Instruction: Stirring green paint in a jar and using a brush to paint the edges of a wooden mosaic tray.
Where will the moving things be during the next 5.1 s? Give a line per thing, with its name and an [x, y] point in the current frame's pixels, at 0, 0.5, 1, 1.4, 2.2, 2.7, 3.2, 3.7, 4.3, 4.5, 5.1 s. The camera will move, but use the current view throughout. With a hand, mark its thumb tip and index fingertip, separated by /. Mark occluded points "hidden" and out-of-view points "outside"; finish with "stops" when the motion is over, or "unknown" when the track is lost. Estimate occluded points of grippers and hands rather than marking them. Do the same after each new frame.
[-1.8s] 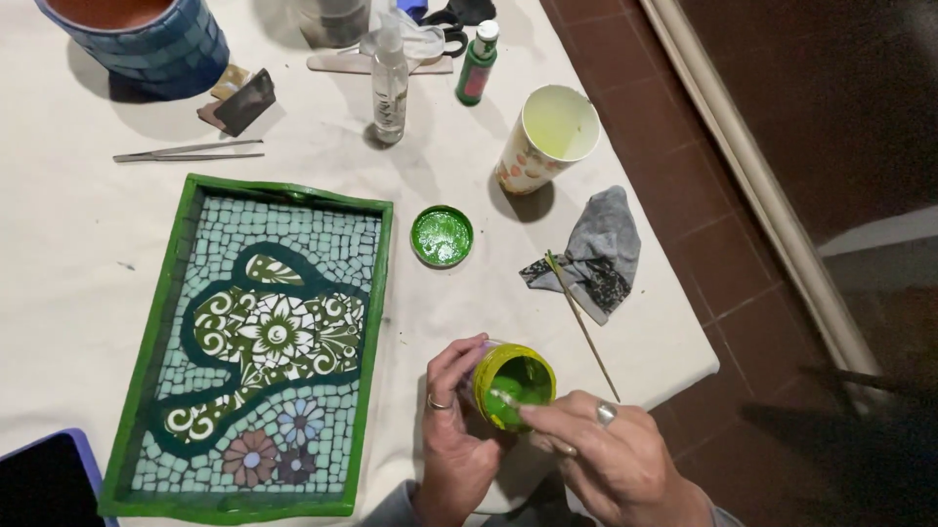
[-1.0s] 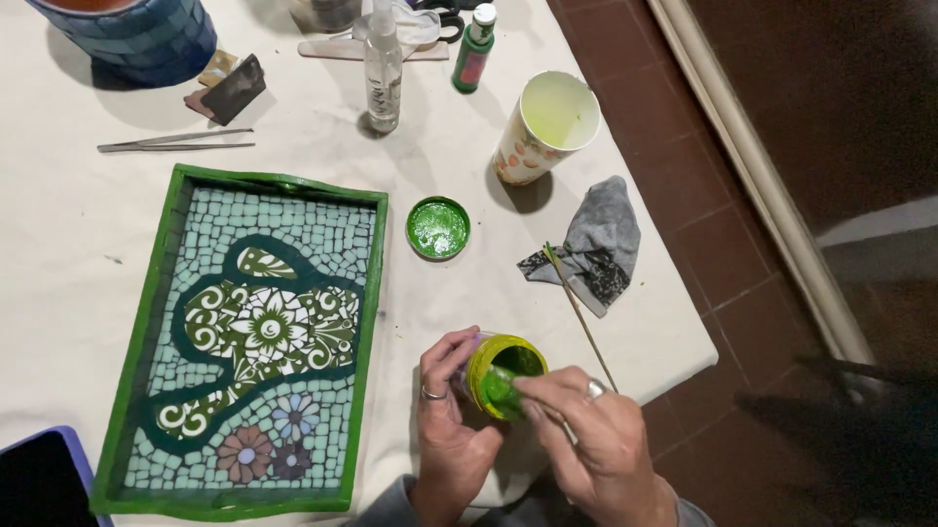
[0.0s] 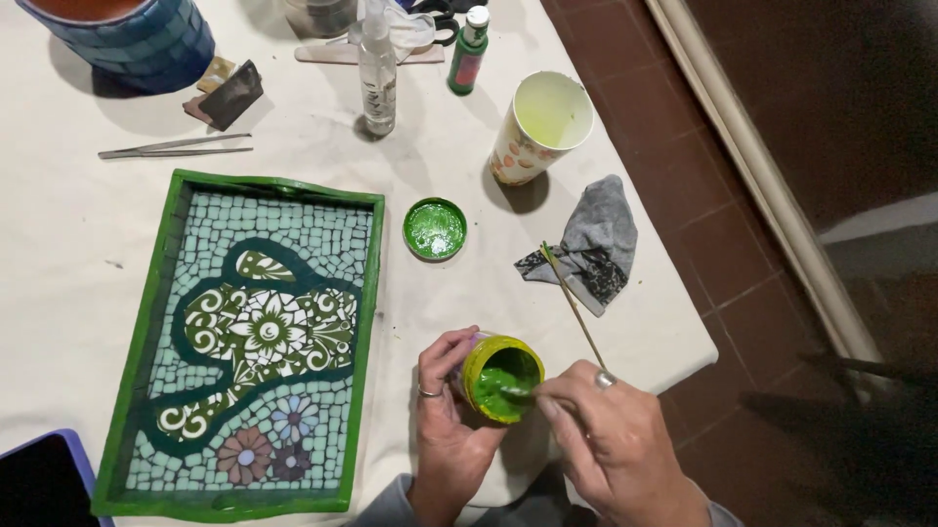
flat paintbrush with wooden handle: [536, 395] [535, 369] [538, 395] [535, 403] [526, 412] [515, 420] [533, 370] [521, 409] [509, 409] [536, 370] [533, 391]
right hand: [545, 405]/[530, 397] [548, 396]/[534, 378] [554, 410]/[545, 415] [545, 413]/[538, 409] [533, 414]/[519, 412] [531, 425]/[515, 416] [543, 396]/[532, 384] [534, 417]/[521, 412] [523, 414]/[506, 401] [547, 393]/[538, 379] [553, 409]/[537, 401]

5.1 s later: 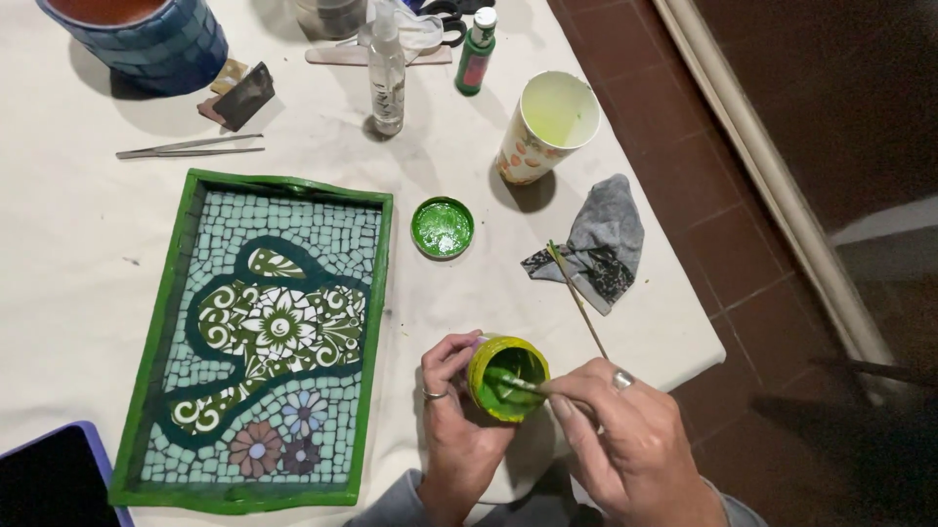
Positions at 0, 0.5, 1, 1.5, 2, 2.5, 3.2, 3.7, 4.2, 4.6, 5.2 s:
open jar of green paint: [506, 378] [507, 382] [483, 349] [488, 333] [491, 343] [492, 349] [493, 352] [490, 351] [486, 353] [490, 355] [515, 365]
flat paintbrush with wooden handle: [539, 389] [539, 397] [523, 317] [524, 293] [527, 307] [529, 315] [523, 332] [532, 315] [524, 311] [527, 316] [533, 372]
patterned paper cup: [547, 127] [547, 127] [547, 127] [564, 119] [617, 322] [584, 331] [576, 342] [613, 317] [551, 148] [538, 146] [538, 146]
left hand: [531, 406]/[473, 346] [538, 407]/[477, 349] [516, 380]/[451, 322] [513, 370]/[453, 312] [511, 382]/[451, 319] [509, 389]/[452, 322] [510, 391]/[455, 325] [510, 390]/[451, 326] [511, 382]/[450, 323] [519, 388]/[456, 324] [528, 416]/[489, 324]
right hand: [560, 408]/[544, 399] [552, 401]/[539, 386] [563, 181]/[667, 109] [514, 165]/[616, 87] [584, 357]/[674, 268] [581, 360]/[626, 290] [571, 376]/[604, 309] [565, 369]/[663, 273] [515, 181]/[611, 103] [591, 213]/[621, 169] [553, 393]/[533, 378]

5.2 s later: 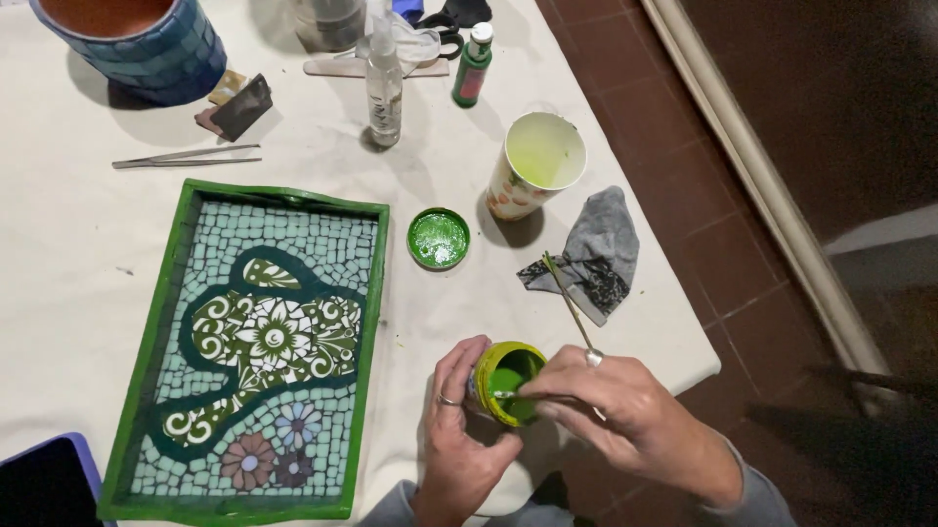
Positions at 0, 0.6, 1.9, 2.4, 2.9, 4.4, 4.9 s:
open jar of green paint: [507, 384] [496, 387] [495, 384] [493, 386] [497, 389] [493, 397] [494, 400]
flat paintbrush with wooden handle: [525, 394] [529, 402] [515, 384] [520, 409] [521, 416] [526, 402] [525, 386]
left hand: [519, 434]/[482, 343] [528, 415]/[468, 347] [506, 429]/[472, 348] [517, 420]/[467, 350] [508, 432]/[473, 351] [526, 426]/[469, 354] [528, 426]/[471, 355]
right hand: [544, 415]/[525, 399] [546, 410]/[533, 408] [522, 410]/[513, 391] [531, 418]/[520, 418] [531, 421]/[519, 420] [537, 419]/[525, 410] [536, 415]/[523, 396]

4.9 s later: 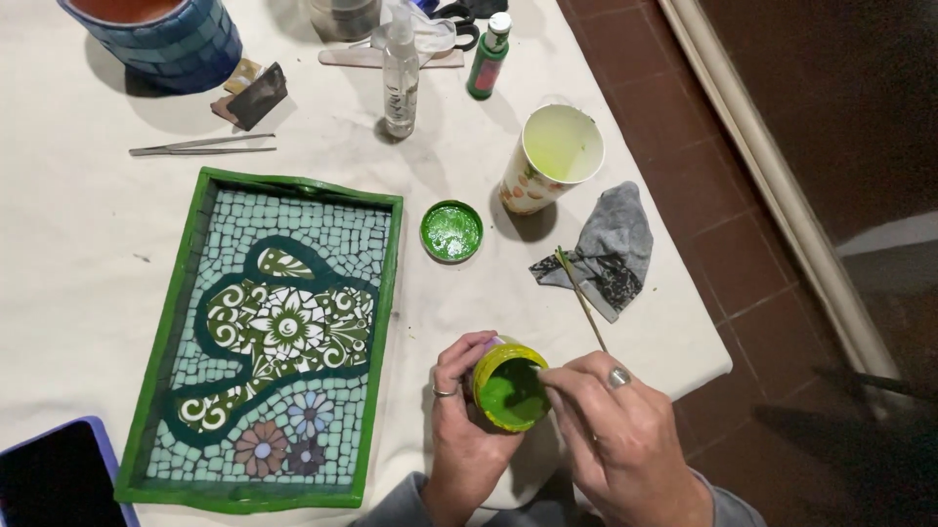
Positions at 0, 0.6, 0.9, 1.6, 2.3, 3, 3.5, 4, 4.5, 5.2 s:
flat paintbrush with wooden handle: [541, 372] [524, 401] [539, 374] [542, 380] [521, 398] [524, 368] [545, 364] [553, 367] [563, 368] [564, 367]
right hand: [552, 401]/[539, 382] [534, 423]/[516, 407] [548, 405]/[537, 384] [551, 395]/[547, 388] [530, 414]/[514, 396] [536, 402]/[518, 377] [554, 415]/[548, 375] [570, 406]/[559, 375] [580, 407]/[568, 375] [584, 397]/[571, 383]

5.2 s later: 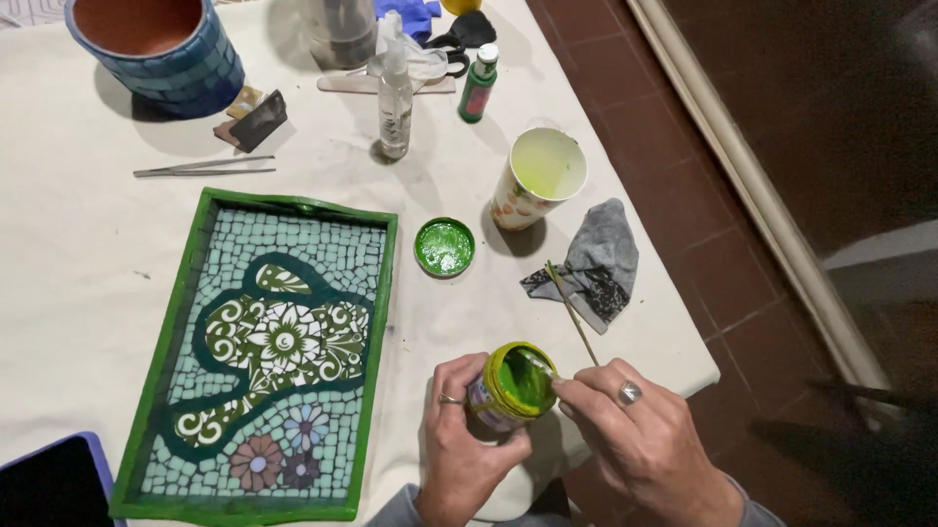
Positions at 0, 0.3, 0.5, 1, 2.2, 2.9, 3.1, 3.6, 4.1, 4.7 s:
open jar of green paint: [513, 386] [510, 387] [507, 389] [505, 389] [506, 400] [514, 402] [514, 407] [507, 410] stops
flat paintbrush with wooden handle: [551, 375] [551, 393] [554, 378] [567, 391] [575, 386] [577, 397] [578, 420] [576, 405] [578, 427] [543, 402]
left hand: [523, 429]/[483, 358] [521, 431]/[490, 356] [513, 433]/[498, 358] [523, 426]/[497, 362] [525, 425]/[474, 361] [519, 436]/[484, 363] [531, 433]/[495, 379] [528, 434]/[492, 400] [531, 427]/[485, 394] [533, 427]/[475, 381]
right hand: [571, 404]/[558, 390] [567, 419]/[552, 402] [569, 397]/[555, 385] [577, 392]/[574, 396] [586, 391]/[573, 382] [595, 420]/[582, 404] [589, 423]/[586, 425] [589, 425]/[580, 413] [593, 420]/[581, 431] [567, 440]/[544, 410]

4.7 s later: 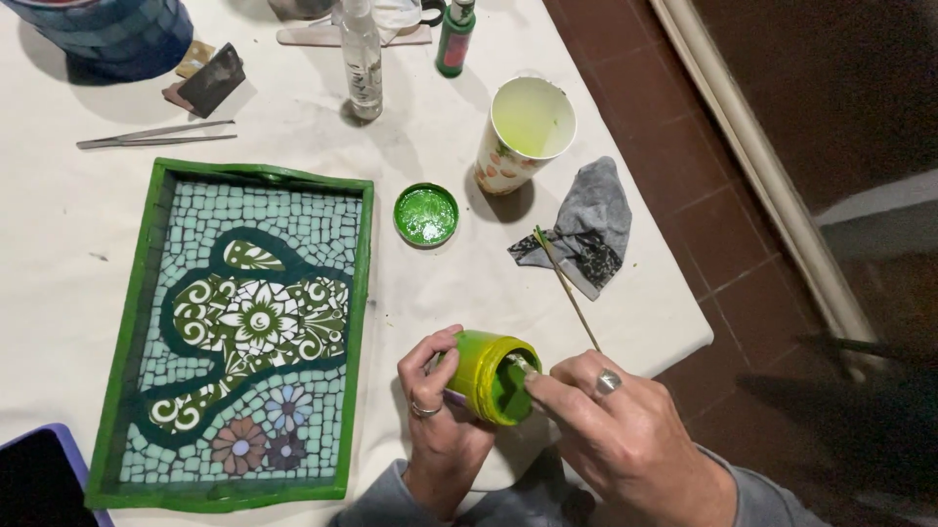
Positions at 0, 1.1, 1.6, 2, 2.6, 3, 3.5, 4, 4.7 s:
open jar of green paint: [491, 375] [492, 379] [488, 377] [485, 371] [486, 367] stops
flat paintbrush with wooden handle: [529, 370] [534, 396] [524, 389] [522, 395] [590, 369] [595, 372] [558, 416] [586, 404] [562, 400]
left hand: [521, 394]/[458, 352] [522, 394]/[460, 364] [519, 393]/[458, 359] [518, 391]/[447, 340] [521, 389]/[451, 331] [520, 386]/[450, 330] [513, 380]/[443, 326] [513, 381]/[443, 327] [510, 384]/[448, 332]
right hand: [555, 408]/[531, 380] [546, 420]/[543, 416] [538, 408]/[530, 394] [538, 408]/[529, 401] [634, 365]/[613, 354] [632, 389]/[615, 373] [608, 476]/[570, 440] [630, 464]/[597, 428] [578, 435]/[567, 417]

